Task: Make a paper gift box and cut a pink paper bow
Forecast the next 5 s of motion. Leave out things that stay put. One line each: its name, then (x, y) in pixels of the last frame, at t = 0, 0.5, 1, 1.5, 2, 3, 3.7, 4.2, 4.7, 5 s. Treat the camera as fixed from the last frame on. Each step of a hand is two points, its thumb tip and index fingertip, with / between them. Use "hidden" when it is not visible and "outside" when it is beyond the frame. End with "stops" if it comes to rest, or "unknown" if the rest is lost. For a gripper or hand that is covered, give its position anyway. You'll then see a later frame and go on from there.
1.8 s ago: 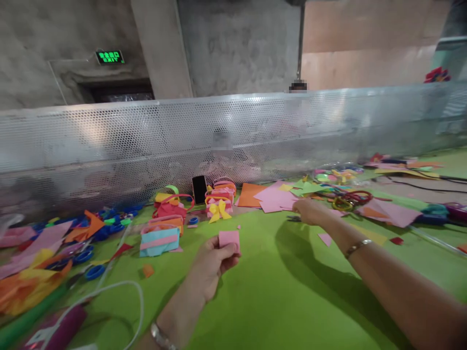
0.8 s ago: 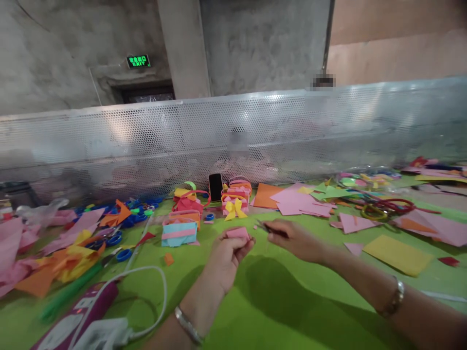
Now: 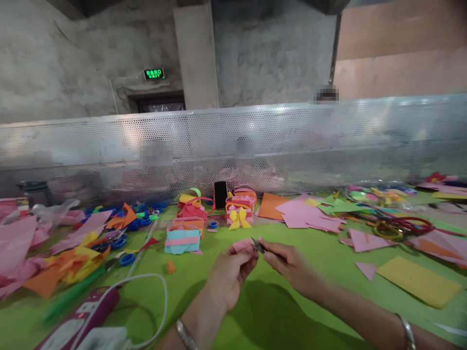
left hand: (253, 250)/(251, 245) (256, 253)/(255, 246) (258, 255)/(257, 248) (257, 255)/(258, 249) (262, 256)/(260, 251) (264, 257)/(260, 254) (265, 254)/(260, 253) (266, 254)/(261, 252) (267, 254)/(263, 256) (268, 253)/(267, 251)

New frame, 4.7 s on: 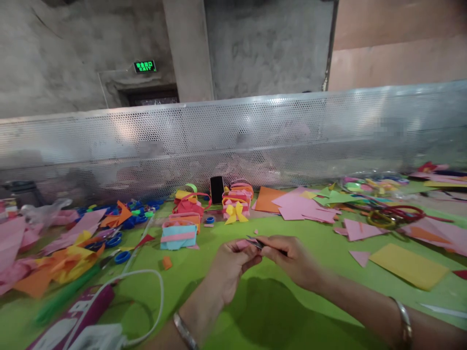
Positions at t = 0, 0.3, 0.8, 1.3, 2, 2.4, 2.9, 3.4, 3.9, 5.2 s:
small folded pink paper: (243, 244) (244, 244) (248, 238) (248, 241) (248, 241) (246, 241) (248, 242) (250, 243) (255, 247) (257, 246)
small dark thread snips: (264, 246) (265, 246) (267, 242) (267, 245) (268, 245) (267, 243) (269, 243) (269, 243) (297, 230) (312, 234)
left hand: (262, 247)/(258, 250) (264, 246)/(262, 244) (262, 239)/(260, 237) (263, 242)/(264, 238) (262, 242)/(264, 239) (264, 241)/(264, 238) (258, 244)/(263, 239) (261, 245)/(265, 246) (263, 245)/(263, 244) (263, 242)/(261, 232)
right hand: (260, 248)/(247, 245) (263, 247)/(250, 245) (269, 244)/(255, 239) (268, 247)/(255, 242) (269, 246)/(254, 242) (268, 246)/(257, 247) (269, 246)/(261, 251) (268, 244)/(258, 246) (290, 218)/(287, 213) (264, 252)/(261, 243)

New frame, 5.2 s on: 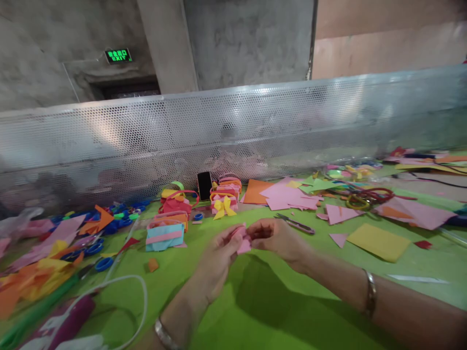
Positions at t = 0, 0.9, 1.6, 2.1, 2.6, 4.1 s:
small folded pink paper: (242, 240) (246, 251) (242, 235) (232, 238) (230, 242) (229, 238)
scissors with yellow and red handles: (366, 198) (366, 198) (366, 198) (366, 198) hidden (262, 257)
left hand: (247, 237)/(246, 226) (251, 252)/(243, 228) (240, 231)/(238, 234) (240, 245)/(236, 237) (240, 246)/(235, 237) (246, 245)/(237, 238)
right hand: (248, 246)/(246, 237) (250, 251)/(244, 236) (252, 236)/(248, 237) unknown

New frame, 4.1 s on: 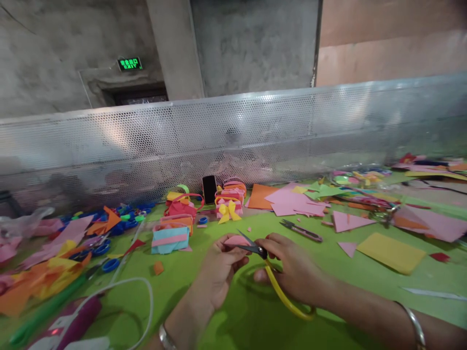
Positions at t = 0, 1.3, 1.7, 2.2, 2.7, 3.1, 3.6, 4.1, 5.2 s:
small folded pink paper: (236, 242) (237, 245) (239, 244) (243, 246) (244, 247) (249, 252) stops
left hand: (253, 250)/(244, 243) (254, 250)/(244, 247) (251, 241)/(243, 246) (257, 245)/(250, 250) (256, 245)/(249, 252) (259, 248)/(254, 254) (262, 255)/(257, 249) (264, 254)/(260, 253) (263, 254)/(257, 248)
right hand: (255, 272)/(254, 252) (254, 267)/(268, 269) (254, 265)/(268, 268) (254, 264)/(267, 269) (256, 265)/(274, 270) (260, 262)/(273, 263) (258, 270)/(263, 257) (258, 269)/(266, 261) (259, 268)/(265, 256)

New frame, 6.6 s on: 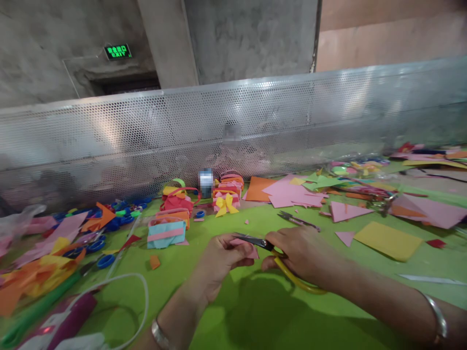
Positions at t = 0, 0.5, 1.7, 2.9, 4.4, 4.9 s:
small folded pink paper: (247, 249) (248, 251) (247, 251) (247, 247) (268, 252) (262, 246)
scissors with yellow and red handles: (276, 254) (274, 255) (333, 193) (347, 212) stops
left hand: (259, 246)/(254, 250) (262, 251)/(258, 251) (257, 248)/(261, 247) (247, 233)/(249, 247) (246, 229)/(256, 236) (263, 248)/(263, 239)
right hand: (261, 260)/(274, 253) (262, 261)/(268, 251) (326, 202)/(330, 199) (255, 254)/(273, 259) (269, 242)/(268, 249) (270, 237)/(267, 243)

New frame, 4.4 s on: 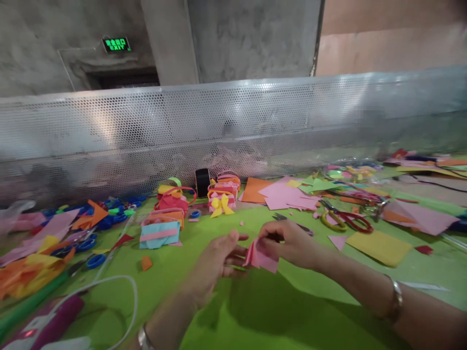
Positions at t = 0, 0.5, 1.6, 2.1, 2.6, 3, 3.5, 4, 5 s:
small folded pink paper: (261, 256) (255, 250) (247, 242) (244, 243) (238, 253) (232, 241) (227, 235) (225, 236) (237, 250)
scissors with yellow and red handles: (339, 217) (339, 217) (339, 217) (339, 217) (339, 217) (339, 217) hidden hidden (260, 237)
left hand: (240, 233)/(250, 239) (256, 252)/(257, 243) (242, 245)/(245, 240) (241, 244)/(246, 240) (245, 251)/(249, 255) (236, 241)/(233, 240) (230, 239)/(228, 236) (227, 239)/(225, 234) (244, 252)/(247, 240)
right hand: (262, 246)/(261, 253) (264, 240)/(261, 247) (257, 245)/(258, 248) (256, 246)/(259, 249) (252, 259)/(249, 262) (282, 222)/(279, 230) unknown

